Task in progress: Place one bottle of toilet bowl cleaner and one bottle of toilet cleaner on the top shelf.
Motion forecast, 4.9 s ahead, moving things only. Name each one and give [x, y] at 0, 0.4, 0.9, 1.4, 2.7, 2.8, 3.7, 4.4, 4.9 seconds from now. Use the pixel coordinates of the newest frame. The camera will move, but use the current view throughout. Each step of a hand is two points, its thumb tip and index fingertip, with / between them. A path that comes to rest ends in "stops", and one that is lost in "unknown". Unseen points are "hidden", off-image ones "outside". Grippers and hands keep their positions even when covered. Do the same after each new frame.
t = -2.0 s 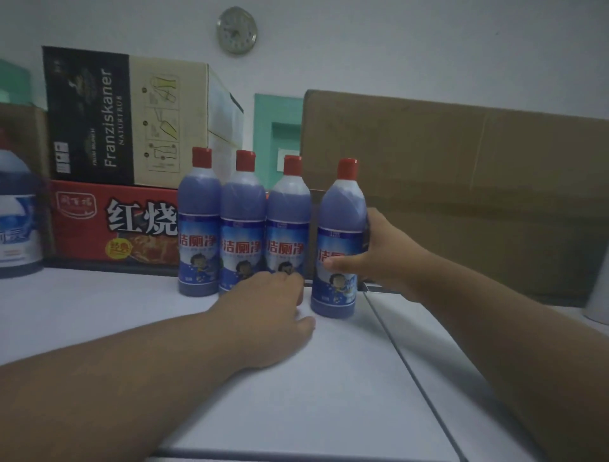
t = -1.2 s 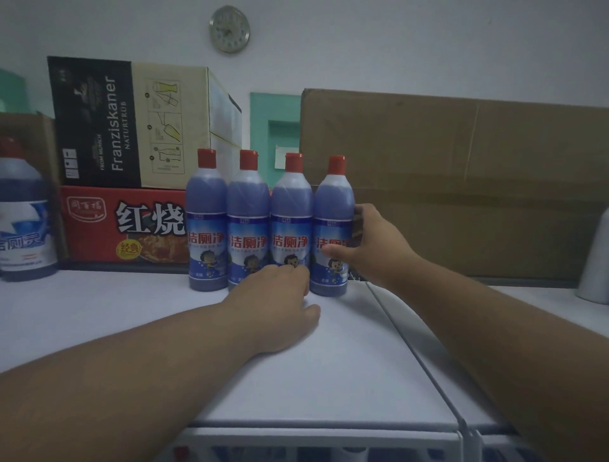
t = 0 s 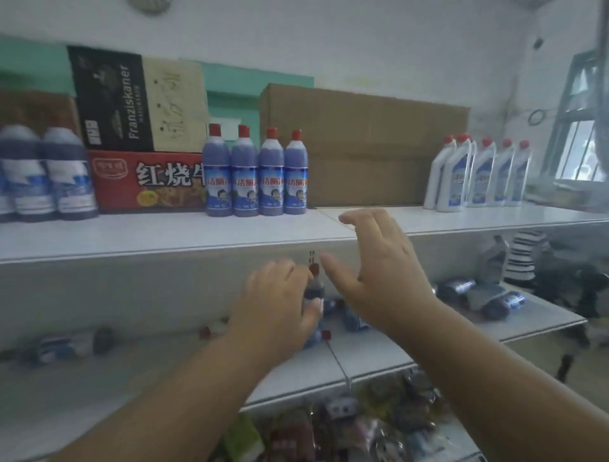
purple cleaner bottle with cartoon label: [312, 337] [312, 337] [312, 337] [302, 339] [253, 380] [247, 371] [228, 246] [247, 188] [239, 188]
dark blue cleaner bottle with white label: [314, 289] [314, 289] [314, 289] [314, 289] [303, 326] [303, 320] [312, 218] [294, 177] [297, 179]
left hand: [317, 296]/[308, 288] [314, 374]/[303, 355] [297, 353]/[292, 341] [304, 351]/[289, 332] [264, 393]/[248, 371] [258, 384]/[241, 366] [255, 213]/[248, 230] [258, 154]/[248, 159] [265, 170]/[246, 168]
right hand: [323, 255]/[338, 221] [328, 344]/[341, 308] [313, 323]/[327, 305] [321, 308]/[326, 294] [291, 331]/[300, 310] [286, 323]/[300, 307] [294, 149]/[296, 153] [292, 131]/[290, 139] [281, 146]/[291, 143]

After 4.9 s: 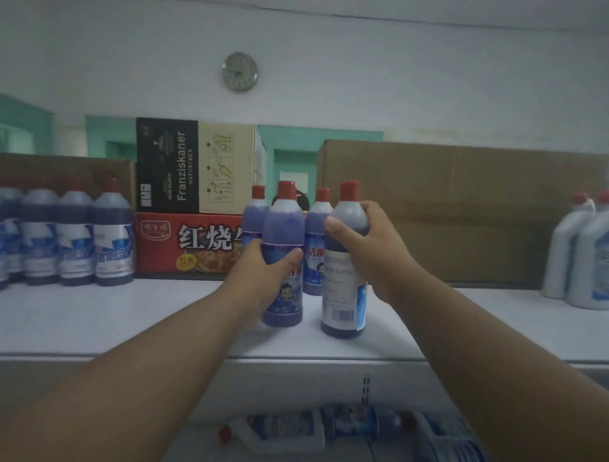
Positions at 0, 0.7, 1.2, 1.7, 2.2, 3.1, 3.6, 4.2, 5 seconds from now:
purple cleaner bottle with cartoon label: [283, 255] [308, 247] [308, 247] [308, 247] [308, 247] [308, 247] [308, 247] [308, 247] [299, 257]
dark blue cleaner bottle with white label: [345, 261] [347, 265] [225, 230] [29, 233] [10, 238] [21, 235] stops
left hand: [303, 245]/[283, 240] [351, 308]/[330, 282] [243, 295]/[224, 263] [30, 277]/[29, 255] outside/[10, 273] outside outside [213, 277]/[206, 277] [304, 306]/[289, 270]
right hand: [325, 217]/[341, 211] [324, 227]/[339, 213] [171, 178]/[214, 155] outside/[25, 177] outside/[2, 190] outside/[25, 229] outside/[17, 187] [178, 205]/[192, 183] [269, 253]/[287, 234]

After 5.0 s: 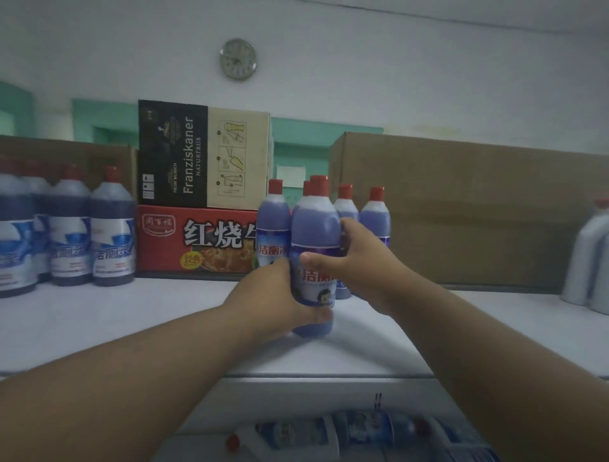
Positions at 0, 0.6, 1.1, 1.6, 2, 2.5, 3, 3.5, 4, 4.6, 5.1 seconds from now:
purple cleaner bottle with cartoon label: [315, 257] [390, 253] [416, 243] [407, 248] stops
dark blue cleaner bottle with white label: [69, 434] [69, 434] [69, 434] [69, 434] [69, 434] [69, 434] [69, 434] [69, 434] [69, 434] [69, 434] [47, 454]
left hand: [337, 315]/[316, 273] [395, 298]/[384, 267] [429, 299]/[407, 292] [419, 302]/[401, 303] [415, 303]/[398, 302] [420, 301]/[406, 294] [452, 336]/[421, 317] outside outside outside/[94, 448] outside/[81, 440]
right hand: [297, 255]/[314, 233] [378, 251]/[388, 228] [413, 241]/[417, 224] [403, 273]/[409, 246] [396, 269]/[404, 245] [418, 256]/[427, 233] [480, 254]/[473, 235] outside outside outside/[112, 435] outside/[130, 446]

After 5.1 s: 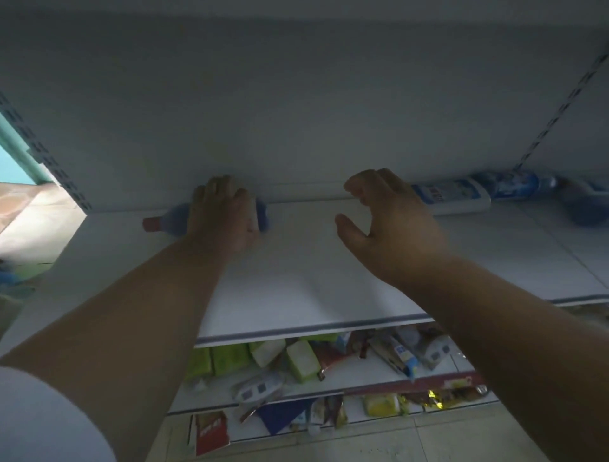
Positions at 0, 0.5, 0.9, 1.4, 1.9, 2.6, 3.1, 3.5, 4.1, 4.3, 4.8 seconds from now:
dark blue cleaner bottle with white label: [209, 218] [339, 237] [385, 250] [418, 266] [442, 304] [571, 400] hidden hidden hidden hidden hidden
white angled-neck cleaner bottle: [445, 197] [445, 197] [430, 198] [460, 217] [457, 268] outside hidden hidden outside outside outside
left hand: [250, 225]/[238, 205] [364, 258]/[355, 222] [422, 265]/[412, 233] [462, 281]/[446, 239] [487, 342]/[479, 292] outside unknown
right hand: [340, 216]/[348, 191] [435, 210]/[441, 191] [422, 214]/[426, 185] [435, 248]/[425, 210] [462, 303]/[463, 263] unknown

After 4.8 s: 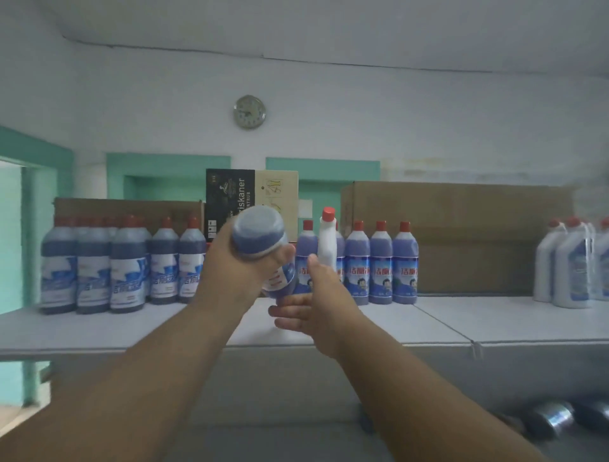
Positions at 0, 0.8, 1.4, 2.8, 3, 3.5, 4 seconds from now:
dark blue cleaner bottle with white label: [266, 252] [189, 257] [169, 271] [159, 264] stops
white angled-neck cleaner bottle: [327, 252] [327, 252] [327, 252] [327, 252] [327, 252] [327, 252] [324, 272]
left hand: [296, 246]/[264, 217] [181, 293]/[168, 269] [152, 312]/[153, 286] [142, 311]/[141, 305] [174, 299]/[171, 292] [307, 294]/[299, 284] [328, 294]/[329, 278]
right hand: [309, 256]/[294, 272] [171, 230]/[197, 223] [148, 261]/[164, 238] [147, 271]/[172, 250] [172, 252]/[190, 236] [291, 234]/[300, 221] [320, 244]/[334, 231]

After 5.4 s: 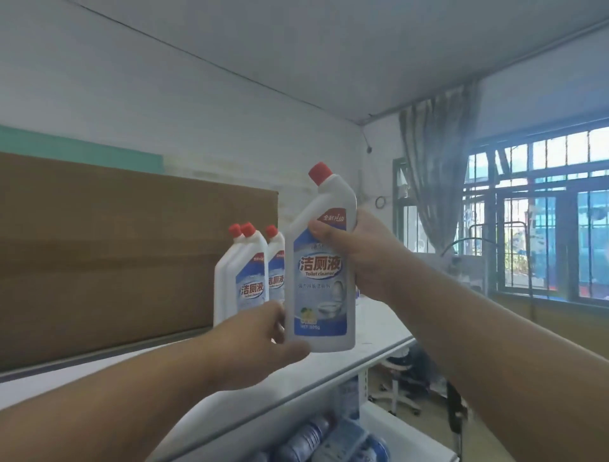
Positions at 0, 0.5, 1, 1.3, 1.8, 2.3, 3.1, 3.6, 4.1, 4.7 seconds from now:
white angled-neck cleaner bottle: [321, 265] [308, 281] [299, 284] [291, 280] [287, 279] [292, 280] [292, 280] [292, 280] hidden hidden
purple cleaner bottle with cartoon label: [374, 450] [374, 450] [374, 450] [374, 450] [374, 450] [374, 450] [374, 450] outside outside outside
white angled-neck cleaner bottle: [340, 443] [340, 443] [340, 443] [340, 443] [340, 443] [340, 443] [340, 443] [340, 443] [340, 443] outside
left hand: [318, 341]/[302, 325] [305, 327]/[291, 319] [301, 332]/[285, 338] [293, 331]/[285, 335] [293, 333]/[283, 335] [320, 330]/[304, 326] outside outside/[339, 460] outside outside
right hand: [306, 226]/[312, 222] [300, 261]/[298, 251] [299, 314]/[292, 282] [289, 310]/[293, 284] [287, 304]/[297, 283] [327, 293]/[335, 275] [468, 426]/[459, 405] [399, 426]/[393, 407] [353, 437]/[346, 433] outside

